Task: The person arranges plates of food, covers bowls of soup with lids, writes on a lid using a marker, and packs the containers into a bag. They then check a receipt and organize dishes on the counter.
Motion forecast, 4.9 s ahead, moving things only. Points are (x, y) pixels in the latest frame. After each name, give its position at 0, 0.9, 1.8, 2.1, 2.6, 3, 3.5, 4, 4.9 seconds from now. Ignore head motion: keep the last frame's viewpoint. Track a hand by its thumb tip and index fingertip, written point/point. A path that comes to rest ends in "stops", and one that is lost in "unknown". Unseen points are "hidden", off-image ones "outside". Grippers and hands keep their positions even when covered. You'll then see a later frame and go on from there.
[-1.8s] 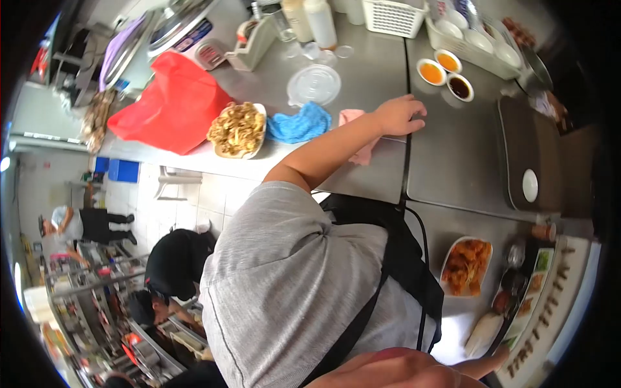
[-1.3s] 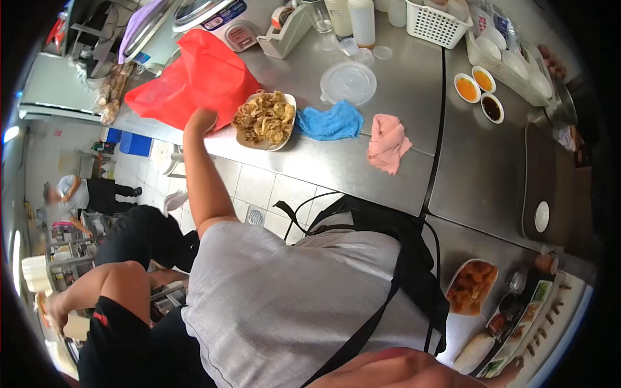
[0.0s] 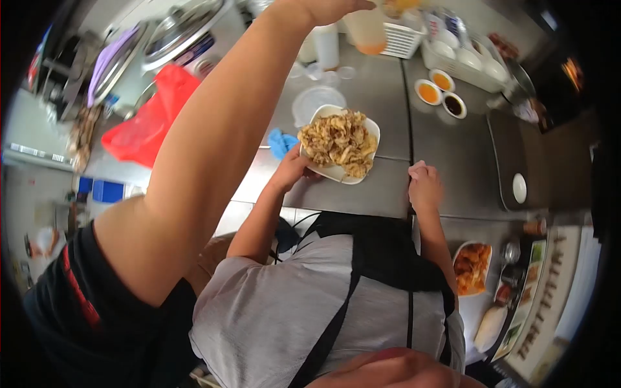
white plate of pale fried pieces: (340, 144) (405, 180) (434, 186) (433, 186) (455, 176) (457, 173) (462, 170) (478, 164) (478, 164)
pink cloth: (417, 171) (428, 205) (452, 219) (449, 222) (445, 222) (438, 216) (441, 214) (474, 276) (457, 305)
left hand: (314, 159)/(318, 146) (378, 183)/(386, 171) (404, 188)/(404, 192) (413, 159)/(412, 169) (434, 180)/(435, 183) (442, 195)/(438, 204) (448, 186)/(443, 197) (464, 201)/(451, 209) (468, 247)/(463, 249)
right hand: (416, 177)/(419, 170) (434, 173)/(436, 173) (468, 207)/(469, 205) (462, 207)/(462, 205) (464, 214)/(465, 211) (457, 209)/(459, 208) (456, 211)/(457, 208) (485, 291)/(490, 283) (477, 293)/(475, 295)

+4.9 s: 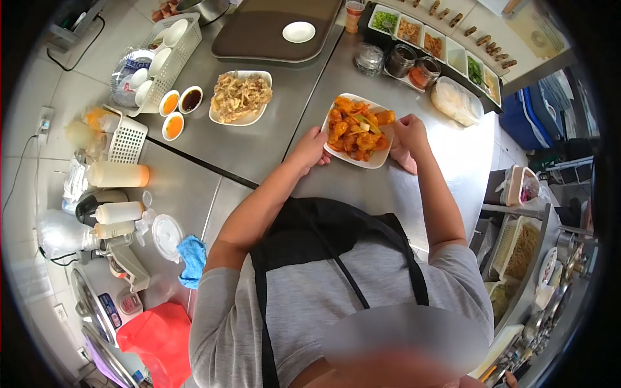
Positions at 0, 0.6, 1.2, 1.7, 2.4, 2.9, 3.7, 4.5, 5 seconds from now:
white plate of orange sweet and sour food: (358, 130) (357, 129) (357, 128) (339, 120) (347, 119) (346, 119) (348, 119) (349, 123) (347, 129)
pink cloth: (402, 153) (404, 148) (404, 161) (401, 152) (398, 133) (411, 130) (400, 133) (397, 137) (400, 131)
left hand: (326, 133)/(329, 137) (324, 135)/(328, 138) (325, 136)/(328, 138) (324, 147)/(321, 145) (312, 122)/(317, 126) (313, 122)/(318, 126) (318, 130)/(324, 132) (321, 137)/(327, 136) (323, 150)/(325, 152)
right hand: (396, 123)/(399, 125) (400, 115)/(402, 115) (400, 136)/(398, 133) (403, 126)/(403, 125) (412, 149)/(416, 149) (443, 111)/(439, 111) (393, 114)/(384, 107) (390, 127)/(387, 122) (409, 114)/(405, 112)

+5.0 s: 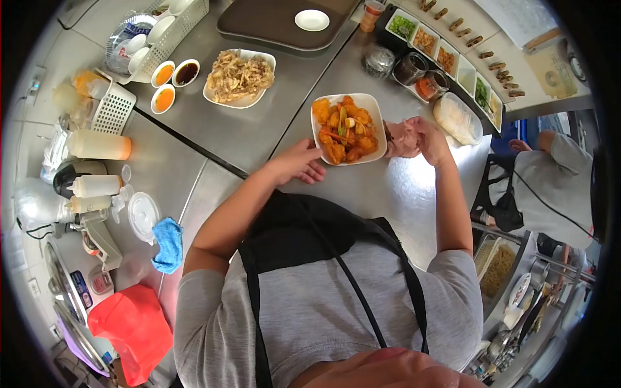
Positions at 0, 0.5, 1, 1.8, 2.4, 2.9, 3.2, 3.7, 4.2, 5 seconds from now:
white plate of orange sweet and sour food: (348, 129) (346, 133) (347, 133) (346, 142) (336, 130) (319, 128) (282, 131) (283, 123) (284, 123) (292, 122)
pink cloth: (401, 140) (391, 149) (396, 149) (394, 146) (394, 139) (389, 151) (360, 135) (339, 138) (389, 129) (384, 131)
left hand: (319, 147)/(321, 148) (313, 127)/(316, 126) (314, 133)/(315, 127) (328, 100)/(323, 103) (300, 104)/(300, 106) (282, 115)/(287, 123) (260, 105)/(269, 109) (250, 108)/(262, 112) (247, 119)/(259, 125) (254, 121)/(264, 125)
right hand: (413, 125)/(409, 122) (383, 127)/(381, 123) (383, 121)/(377, 116) (381, 116)/(376, 114) (405, 127)/(405, 123) (394, 126)/(395, 117) (365, 107)/(358, 100) (343, 105)/(334, 100) (410, 112)/(405, 102) (338, 111)/(339, 106)

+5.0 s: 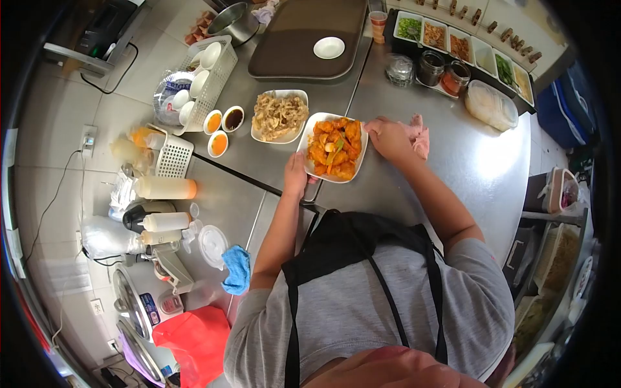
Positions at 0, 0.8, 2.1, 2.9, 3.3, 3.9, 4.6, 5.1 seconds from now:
white plate of orange sweet and sour food: (334, 147) (335, 147) (333, 141) (336, 126) (337, 117) stops
pink cloth: (416, 138) (416, 134) (400, 152) (382, 160) (372, 167) (538, 231) (466, 131) (520, 132)
left hand: (299, 152)/(310, 155) (299, 152)/(310, 154) (302, 152)/(313, 153) (304, 138)/(313, 138) (306, 126)/(316, 128) (305, 126)/(314, 129) (305, 128)/(313, 133) (307, 129)/(312, 134)
right hand: (370, 129)/(370, 124) (374, 131)/(370, 130) (367, 159)/(365, 155) (370, 141)/(368, 139) (362, 186)/(362, 173) (540, 228)/(542, 227) (476, 150)/(476, 149) (513, 138)/(518, 133)

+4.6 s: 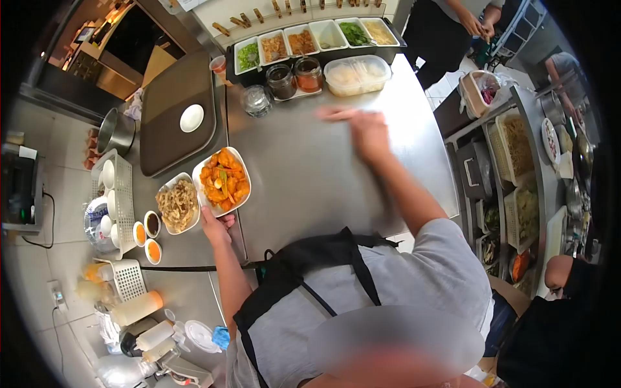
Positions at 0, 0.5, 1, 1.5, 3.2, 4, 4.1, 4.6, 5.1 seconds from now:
pink cloth: (342, 115) (400, 77) (403, 88) (306, 191) hidden hidden hidden (363, 177) (212, 307)
blue cloth: (221, 337) (221, 337) (221, 337) (221, 337) (221, 337) (240, 359) (243, 365) (242, 372) (240, 369)
right hand: (361, 125)/(361, 124) (395, 87)/(399, 78) (392, 104)/(403, 90) (332, 205)/(324, 191) unknown

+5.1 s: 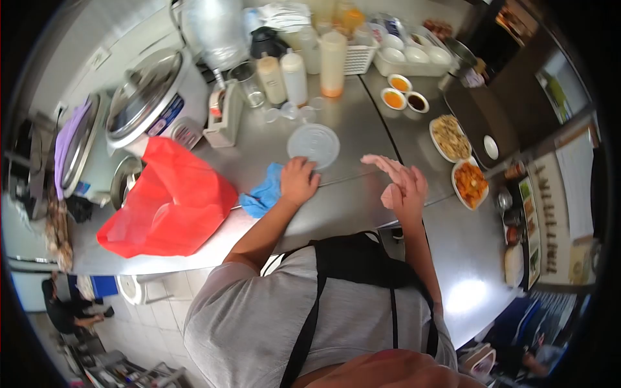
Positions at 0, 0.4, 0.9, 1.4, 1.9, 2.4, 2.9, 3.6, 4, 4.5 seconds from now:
pink cloth: (390, 177) (377, 172) (370, 160) stops
left hand: (316, 177)/(313, 165) (313, 181)/(312, 176) (312, 181)/(310, 176) (316, 181)/(314, 179) (318, 176)/(314, 173) (317, 175)/(312, 172) (317, 174)/(312, 172) (324, 178)/(319, 172) (329, 168)/(325, 163) (328, 167)/(325, 162)
right hand: (396, 188)/(402, 174) (364, 209)/(373, 189) (354, 193)/(362, 174) (366, 211)/(376, 196) (398, 305)/(401, 302) (385, 331)/(388, 328) (415, 314)/(415, 310) (453, 303)/(460, 304) stops

